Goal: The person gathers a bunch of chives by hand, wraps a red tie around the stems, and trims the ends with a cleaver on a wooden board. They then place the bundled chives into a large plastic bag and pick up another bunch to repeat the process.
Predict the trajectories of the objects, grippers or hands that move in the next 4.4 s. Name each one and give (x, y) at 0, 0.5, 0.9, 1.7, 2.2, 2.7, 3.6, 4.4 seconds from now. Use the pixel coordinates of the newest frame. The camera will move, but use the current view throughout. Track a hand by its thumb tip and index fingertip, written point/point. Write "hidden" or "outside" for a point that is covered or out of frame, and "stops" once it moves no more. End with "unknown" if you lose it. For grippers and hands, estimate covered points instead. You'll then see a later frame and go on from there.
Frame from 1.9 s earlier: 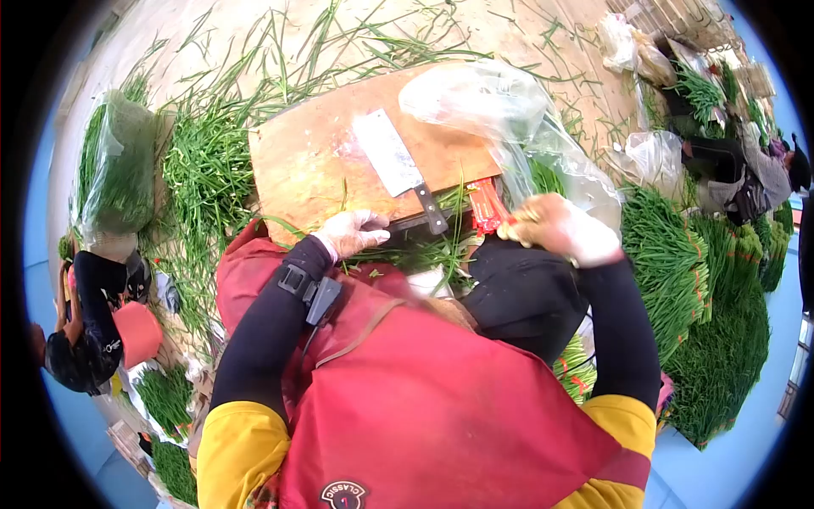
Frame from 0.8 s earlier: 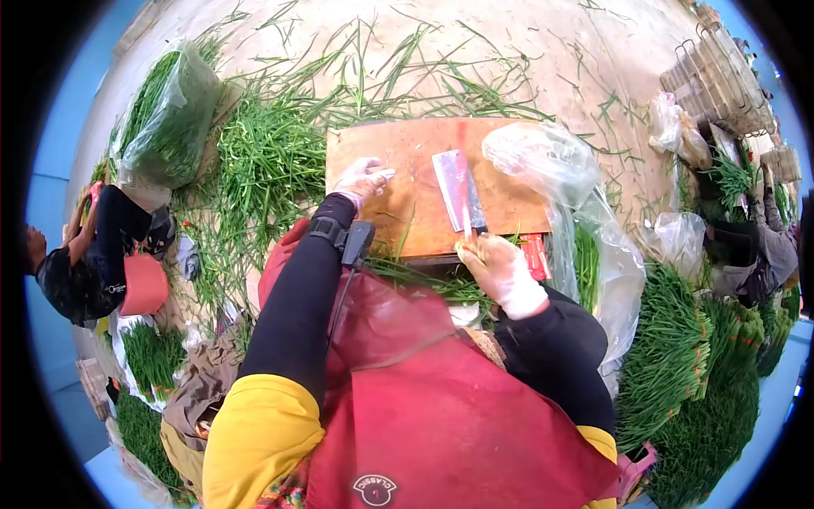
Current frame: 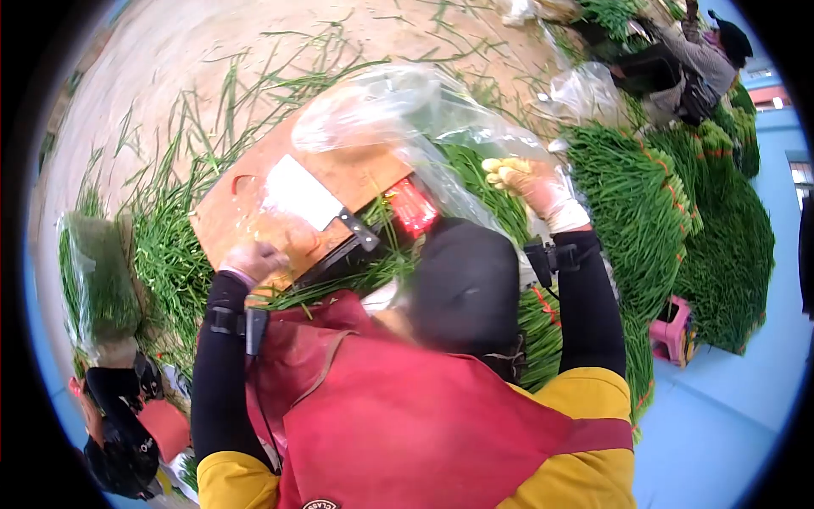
large clear plastic bag: (439, 134) (453, 145) (460, 141) (458, 146) (461, 142) (469, 146) (465, 140) (462, 140)
bunch of green chives: hidden (483, 191) (485, 192) (451, 163) (448, 160) (450, 166) (439, 169) (445, 174)
left hand: (284, 258)/(276, 255) (337, 152)/(342, 119) (377, 54)/(374, 58) outside outside (412, 10)/(407, 13) (406, 19)/(398, 21) (389, 17)/(383, 21)
right hand: (501, 170)/(487, 165) (495, 241)/(515, 210) (508, 224)/(514, 206) (523, 215)/(527, 212) (511, 211)/(513, 205) (512, 210)/(519, 198) (508, 211)/(515, 195) (505, 212)/(511, 211)

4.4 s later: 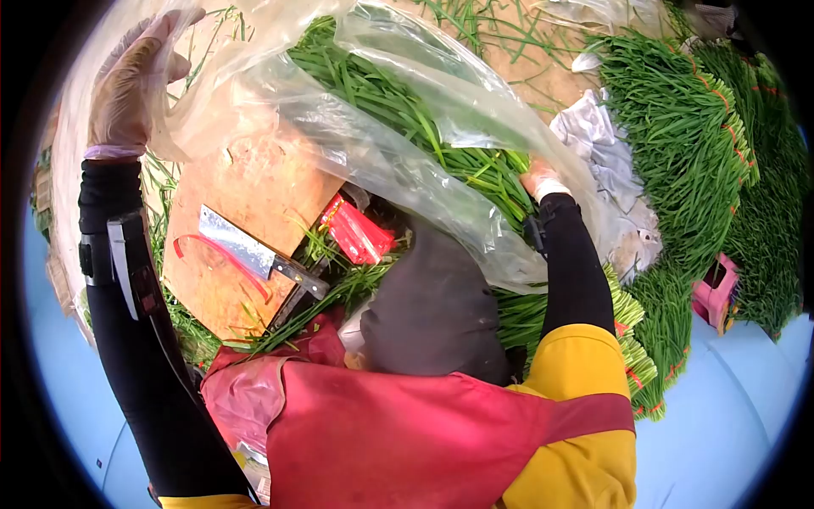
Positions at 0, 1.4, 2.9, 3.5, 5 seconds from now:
large clear plastic bag: (388, 140) (389, 111) (441, 69) stops
bunch of green chives: (426, 127) (417, 122) (421, 436) (381, 483) (130, 450)
left hand: (162, 19)/(181, 14) (98, 166)/(110, 125) (419, 448)/(408, 428) (363, 483)/(367, 449) (160, 487)/(124, 454)
right hand: (516, 171)/(526, 165) (547, 186)/(559, 153) (451, 471)/(430, 420) (430, 505)/(418, 471) (165, 444)/(137, 428)

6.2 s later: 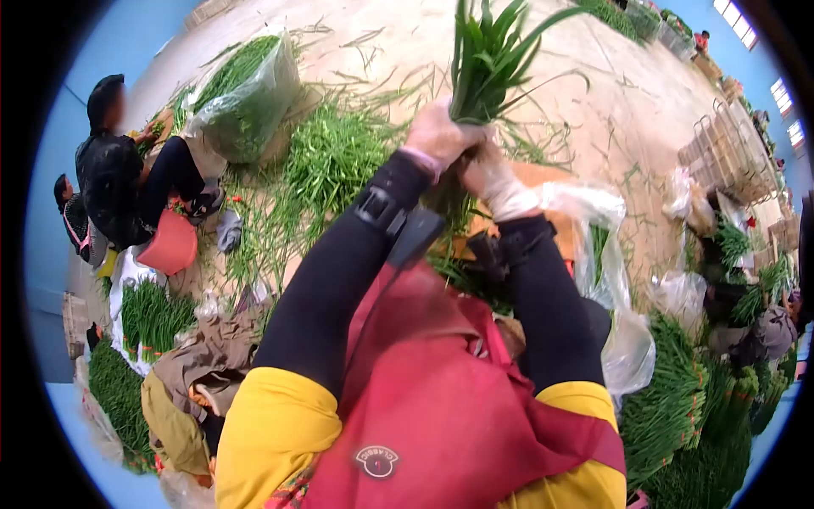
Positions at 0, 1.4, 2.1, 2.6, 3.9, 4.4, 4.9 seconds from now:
bunch of green chives: (471, 108) (435, 188) (492, 96) (485, 76) (357, 8) (435, 47) (383, 39)
left hand: (488, 136)/(480, 112) (445, 130)/(452, 122) outside outside unknown
right hand: (451, 159)/(445, 140) (558, 259)/(551, 244) (500, 242)/(560, 187) (488, 310)/(481, 295) (519, 267)/(512, 227) (518, 180)/(510, 161) (484, 298)/(481, 285)

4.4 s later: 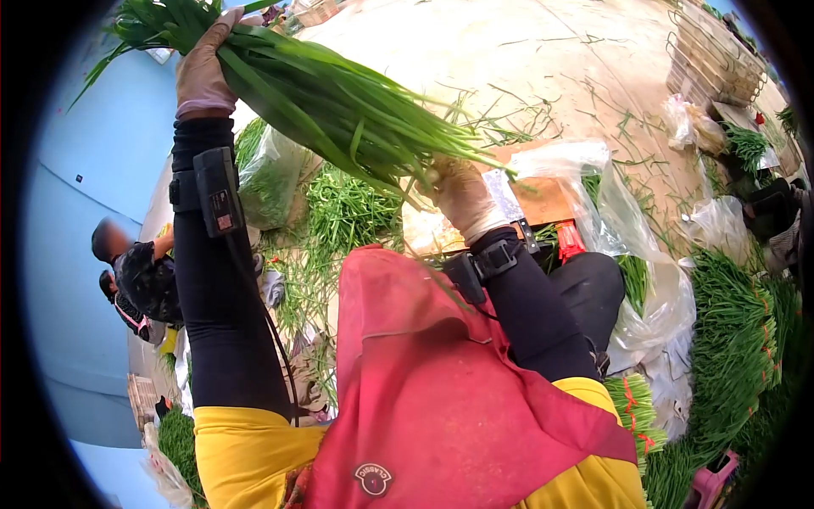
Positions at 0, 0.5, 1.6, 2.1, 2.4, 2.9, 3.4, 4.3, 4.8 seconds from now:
bunch of green chives: (312, 92) (293, 100) (283, 104) (294, 134) (282, 149) (288, 154) (282, 157) (259, 154) (281, 133)
left hand: (220, 20)/(235, 13) (202, 32)/(215, 21) (186, 43)/(198, 36) (192, 73)/(210, 62) (187, 86)/(201, 72) (196, 88)/(208, 75) (191, 102)/(200, 91) (174, 116)/(184, 102) (216, 83)/(216, 80)
right hand: (436, 152)/(428, 141) (481, 276)/(479, 267) (460, 235)/(459, 214) (434, 199)/(426, 183) (484, 282)/(483, 277) (457, 203)/(450, 198) (456, 258)/(452, 262) (442, 274)/(434, 267) (393, 240)/(386, 236)

